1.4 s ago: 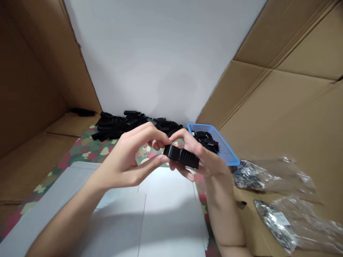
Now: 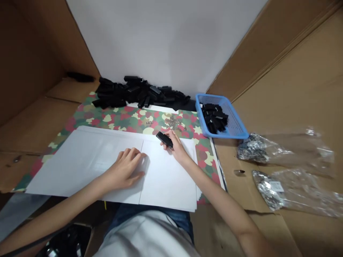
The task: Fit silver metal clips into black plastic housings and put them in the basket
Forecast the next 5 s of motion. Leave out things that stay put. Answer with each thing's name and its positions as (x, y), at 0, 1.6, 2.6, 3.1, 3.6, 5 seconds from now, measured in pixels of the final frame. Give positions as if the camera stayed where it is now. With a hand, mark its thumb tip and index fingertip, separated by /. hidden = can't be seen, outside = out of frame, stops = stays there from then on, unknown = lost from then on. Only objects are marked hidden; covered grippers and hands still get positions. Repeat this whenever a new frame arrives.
left hand: (142, 172)/(147, 160) (161, 134)/(155, 135) (164, 138)/(155, 140) (164, 138)/(155, 140) (164, 138)/(156, 140) (160, 144)/(160, 139)

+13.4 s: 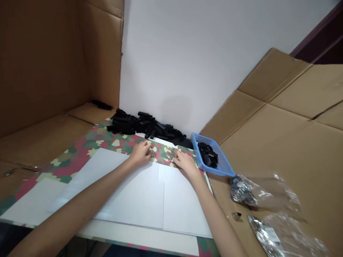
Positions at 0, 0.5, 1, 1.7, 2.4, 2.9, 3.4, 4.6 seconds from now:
black plastic housing: hidden hidden hidden (138, 126) (168, 161) (167, 172) stops
small silver metal clip: hidden hidden hidden hidden (178, 162) (178, 172) (177, 176) hidden
left hand: (150, 152)/(152, 149) (154, 153)/(152, 152) (149, 144)/(149, 143) (136, 123)/(134, 130) (164, 158)/(163, 162) (163, 175)/(164, 171) stops
right hand: (175, 158)/(176, 158) (167, 158)/(170, 157) (164, 159)/(166, 155) (178, 156)/(178, 157) (179, 162)/(180, 162) (181, 171)/(181, 171) (179, 174)/(178, 175) (175, 170)/(173, 171)

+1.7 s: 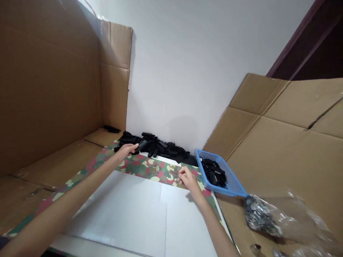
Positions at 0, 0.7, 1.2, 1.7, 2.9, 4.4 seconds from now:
black plastic housing: (140, 146) (168, 179) (168, 191) (167, 192) (167, 191) (162, 193)
small silver metal clip: hidden (179, 180) (179, 190) (178, 195) hidden hidden
left hand: (139, 143)/(137, 150) (164, 175)/(164, 180) (164, 194)/(165, 190) (165, 194)/(166, 191) (164, 193)/(165, 190) (169, 195)/(165, 199)
right hand: (179, 174)/(179, 175) (180, 180)/(182, 180) (183, 190)/(182, 190) (181, 193)/(180, 194) (176, 189)/(175, 189) (167, 198)/(166, 195)

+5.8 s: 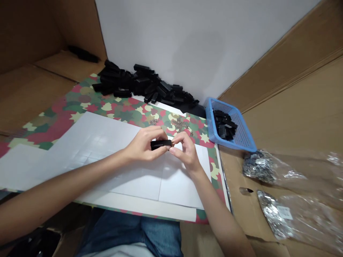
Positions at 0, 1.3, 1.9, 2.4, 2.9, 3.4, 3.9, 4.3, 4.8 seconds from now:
black plastic housing: (161, 144) (163, 143) (185, 132) (179, 134) (172, 139) (171, 142) stops
left hand: (169, 145)/(164, 146) (170, 148)/(166, 147) (152, 122)/(152, 121) (163, 121)/(160, 122) (160, 136)/(160, 130) (159, 141)/(158, 135) stops
right hand: (170, 148)/(174, 145) (169, 148)/(172, 144) (192, 134)/(194, 134) (184, 137)/(187, 135) (176, 144)/(179, 140) (176, 145)/(179, 142) stops

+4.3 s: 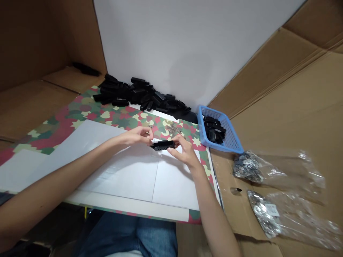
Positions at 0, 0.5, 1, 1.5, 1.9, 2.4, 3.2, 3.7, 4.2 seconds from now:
black plastic housing: (163, 145) (163, 145) (163, 146) (167, 140) (165, 137) (166, 152) stops
left hand: (152, 143)/(150, 140) (152, 143)/(150, 140) (153, 145)/(151, 141) (159, 136)/(156, 144) (159, 135)/(157, 134) (163, 151)/(165, 146) (165, 154)/(165, 149) stops
right hand: (168, 148)/(171, 146) (168, 149)/(171, 146) (167, 149)/(170, 146) (172, 143)/(175, 140) (170, 140)/(171, 140) (161, 145)/(162, 148) (162, 147)/(164, 147) stops

